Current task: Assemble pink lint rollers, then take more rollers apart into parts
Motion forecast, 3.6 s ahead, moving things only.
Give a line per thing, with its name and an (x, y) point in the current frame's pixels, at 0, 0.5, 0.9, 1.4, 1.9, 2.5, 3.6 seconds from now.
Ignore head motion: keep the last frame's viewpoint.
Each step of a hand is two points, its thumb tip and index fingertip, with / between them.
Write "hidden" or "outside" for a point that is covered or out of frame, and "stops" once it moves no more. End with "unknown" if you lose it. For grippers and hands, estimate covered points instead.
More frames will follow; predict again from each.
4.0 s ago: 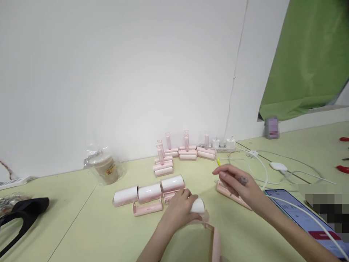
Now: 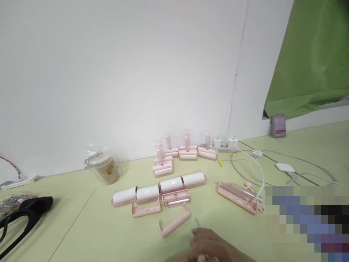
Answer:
thin metal screwdriver: hidden hidden (221, 202) (208, 198) (239, 212) (197, 165) (218, 223)
pink roller frame: (176, 223) (176, 223) (178, 222) (181, 220) (213, 199) (201, 189) (200, 187)
clear roller cover: hidden hidden hidden (186, 237) (197, 210) (216, 201) hidden
lint roller with white roll: (163, 170) (163, 170) (163, 170) (163, 170) (163, 170) (163, 170) (200, 232)

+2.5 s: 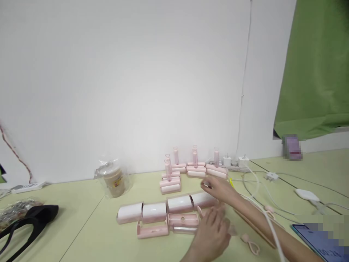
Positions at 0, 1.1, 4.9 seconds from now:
thin metal screwdriver: (207, 184) (235, 255) outside
lint roller with white roll: (171, 187) outside outside
left hand: (228, 234)/(226, 221) outside/(192, 237) (185, 249)/outside
right hand: (202, 186)/(203, 187) outside/(224, 251) outside

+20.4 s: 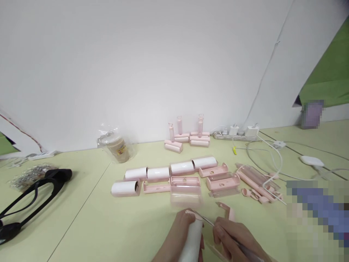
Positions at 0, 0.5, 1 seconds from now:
lint roller with white roll: (192, 240) (187, 241) (185, 239)
left hand: (191, 214)/(198, 221) (188, 212)/(194, 218) (184, 205)/(196, 220)

